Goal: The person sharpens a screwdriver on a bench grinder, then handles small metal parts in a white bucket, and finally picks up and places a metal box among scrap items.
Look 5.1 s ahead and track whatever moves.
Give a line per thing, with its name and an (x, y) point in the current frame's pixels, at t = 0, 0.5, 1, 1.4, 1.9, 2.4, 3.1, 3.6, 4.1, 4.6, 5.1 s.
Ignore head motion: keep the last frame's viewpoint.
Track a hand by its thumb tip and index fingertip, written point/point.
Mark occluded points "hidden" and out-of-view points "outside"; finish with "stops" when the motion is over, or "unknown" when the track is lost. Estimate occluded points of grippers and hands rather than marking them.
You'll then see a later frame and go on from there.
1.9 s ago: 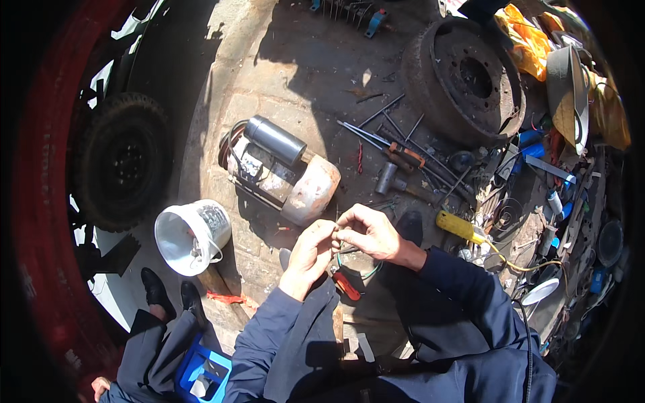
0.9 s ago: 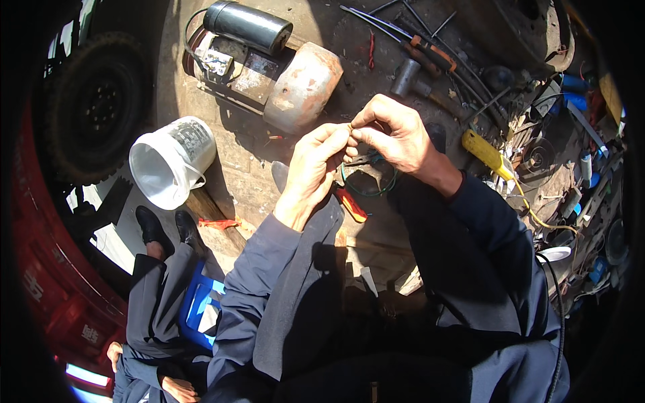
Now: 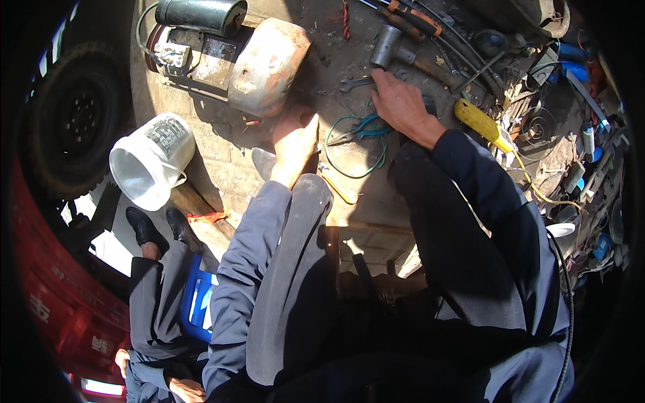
rusty grey electric motor: (234, 62) (234, 62) (234, 62) (234, 62) (235, 56) (227, 14) (206, 22) stops
black cylindrical capacitor: (202, 13) (202, 13) (202, 13) (202, 13) (212, 5) outside hidden hidden hidden hidden hidden
small white terminal block: hidden hidden (307, 145) (311, 144) (311, 144) (311, 144) (311, 144) (311, 144) (288, 145) (274, 150) (273, 153)
teal-handled pliers: (357, 134) (357, 134) (357, 134) (357, 134) (357, 134) (357, 134) (357, 134) (364, 156) (358, 169) (358, 178) (359, 179)
loop of green wire: (356, 148) (356, 148) (356, 148) (356, 148) (356, 148) (356, 148) (356, 148) (356, 148) (346, 163) (360, 207) (364, 198)
left hand: (316, 116)/(307, 110) (342, 130)/(336, 118) (351, 143)/(348, 131) (352, 152)/(346, 139) (210, 88)/(228, 71) (201, 34)/(227, 31) (251, 172)/(249, 171) (296, 150)/(281, 135) (290, 147)/(284, 135) (262, 151)/(268, 140) (262, 154)/(267, 143)
right hand: (374, 93)/(378, 81) (396, 105)/(400, 95) (411, 68)/(419, 53) (425, 83)/(429, 65) (307, 73)/(317, 31) outside (379, 80)/(381, 74) (384, 160)/(379, 144) (370, 172)/(367, 164) (374, 195)/(373, 191) (392, 138)/(392, 125)

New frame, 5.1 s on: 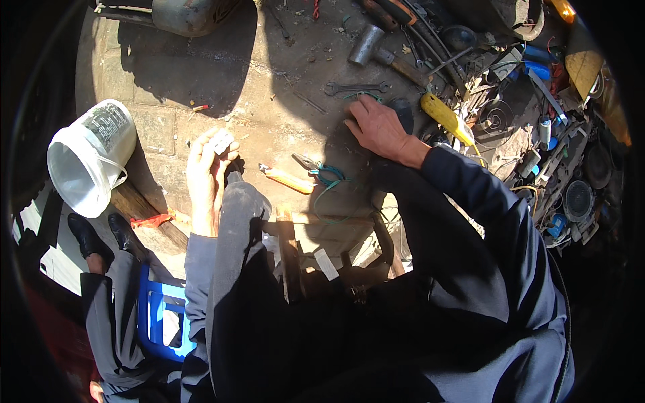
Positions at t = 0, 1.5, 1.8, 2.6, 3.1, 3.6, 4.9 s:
small white terminal block: (222, 142) (226, 134) (224, 136) (218, 136) (214, 107) (214, 108) (190, 104)
orange and black screwdriver: (395, 6) (395, 6) outside (392, 62) (330, 114) (321, 111) (302, 114)
left hand: (210, 144)/(215, 131) (207, 131)/(225, 119) (198, 125)/(226, 121) (194, 119)/(226, 118) (192, 96)/(223, 88) (192, 98)/(224, 89) (166, 87)/(196, 81)
right hand: (350, 125)/(352, 112) (366, 32)/(367, 28) (383, 8)/outside (400, 75)/(399, 74) (347, 123)/(333, 108) (340, 115)/(326, 106) (335, 128)/(309, 99)

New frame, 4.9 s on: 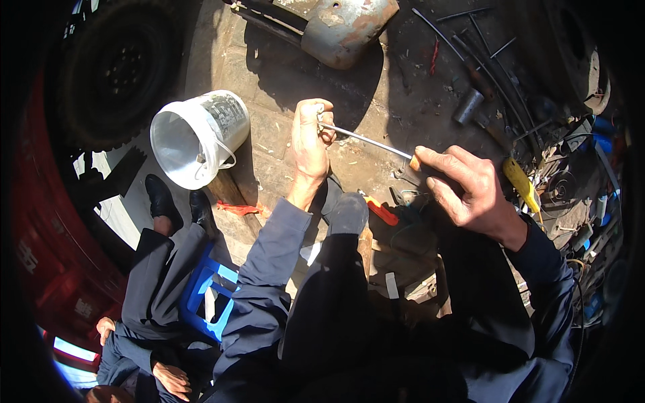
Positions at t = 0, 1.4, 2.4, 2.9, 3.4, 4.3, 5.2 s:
small white terminal block: (321, 125) (336, 137) (337, 140) (342, 142) (345, 142) (343, 129) (357, 142)
orange and black screwdriver: (420, 165) (425, 131) (428, 130) (432, 130) (435, 126) (404, 167) hidden
left hand: (303, 104)/(328, 106) (318, 120)/(344, 122) (319, 122)/(345, 124) (323, 123)/(348, 126) (327, 123)/(352, 127) (322, 112)/(348, 110) (346, 120)/(356, 130)
right hand: (440, 182)/(427, 155) (463, 126)/(457, 101) (454, 128)/(451, 112) (461, 119)/(457, 109) (462, 114)/(460, 98) (383, 101)/(387, 116) (359, 136)/(366, 139)

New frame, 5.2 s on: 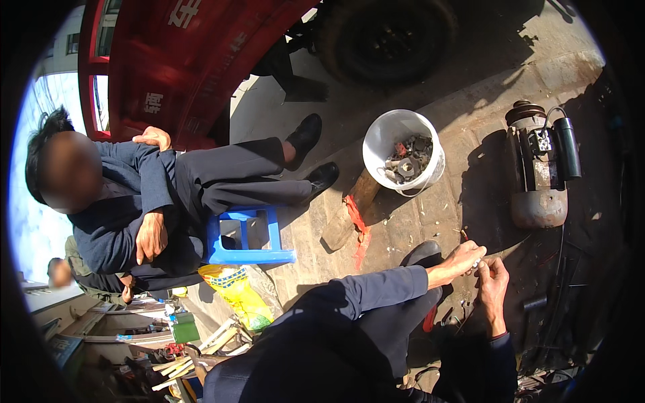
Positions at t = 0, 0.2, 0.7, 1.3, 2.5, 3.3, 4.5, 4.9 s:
orange and black screwdriver: hidden hidden (476, 308) hidden (517, 308) (509, 303) stops
left hand: (482, 247)/(479, 258) (482, 252)/(481, 262) (479, 262)/(484, 256) (501, 261)/(497, 267) (523, 271)/(513, 270) (555, 176)/(582, 159) (552, 169)/(576, 167) (554, 172)/(575, 169)
right hand: (481, 262)/(481, 268) (481, 264)/(480, 270) (502, 266)/(496, 272) (505, 275)/(508, 275) (518, 281)/(518, 277) (570, 196)/(566, 193) (565, 179)/(565, 177) (565, 181)/(566, 179)

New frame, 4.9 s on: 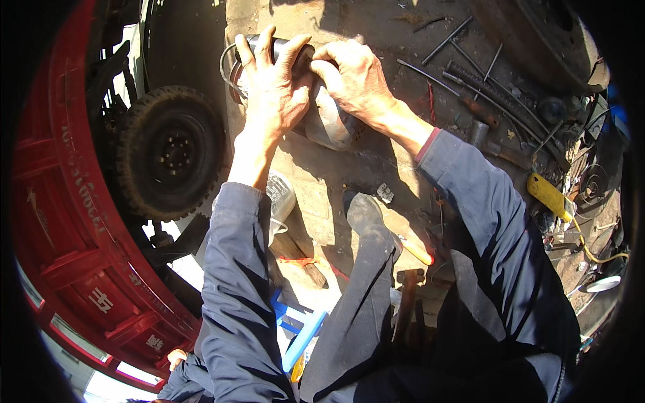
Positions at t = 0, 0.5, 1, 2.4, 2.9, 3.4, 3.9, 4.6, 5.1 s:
orange and black screwdriver: (438, 197) (438, 197) (438, 197) (438, 197) (448, 177) (564, 77) (463, 68) (431, 79) (427, 77)
right hand: (315, 66)/(317, 59) (315, 66)/(318, 60) (314, 65)/(317, 58) (432, 107)/(430, 103) (448, 169)/(456, 153) (567, 93)/(557, 85) (499, 81)/(489, 74) (463, 84)/(455, 80) (460, 83)/(452, 79)

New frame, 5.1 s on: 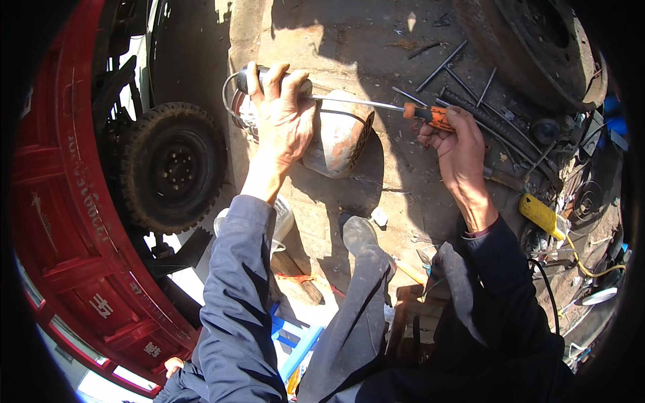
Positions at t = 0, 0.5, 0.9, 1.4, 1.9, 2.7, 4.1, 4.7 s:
black cylindrical capacitor: (273, 82) (273, 83) (273, 84) (284, 92) (288, 93) (290, 91) stops
orange and black screwdriver: (416, 112) (412, 132) (410, 140) (405, 144) (405, 140) (400, 140) (402, 133) (401, 143)
left hand: (307, 101)/(308, 74) (307, 102)/(306, 73) (290, 117)/(304, 74) (281, 102)/(298, 80) (285, 98)/(299, 78) (304, 80)/(320, 56) (300, 85)/(311, 65) (296, 87)/(308, 61)
right hand: (452, 112)/(444, 107) (440, 141)/(443, 134) (440, 148)/(429, 145) (425, 152)/(412, 141) (415, 158)/(410, 131) (417, 157)/(406, 130) (426, 141)/(411, 125) (420, 132)/(405, 145)

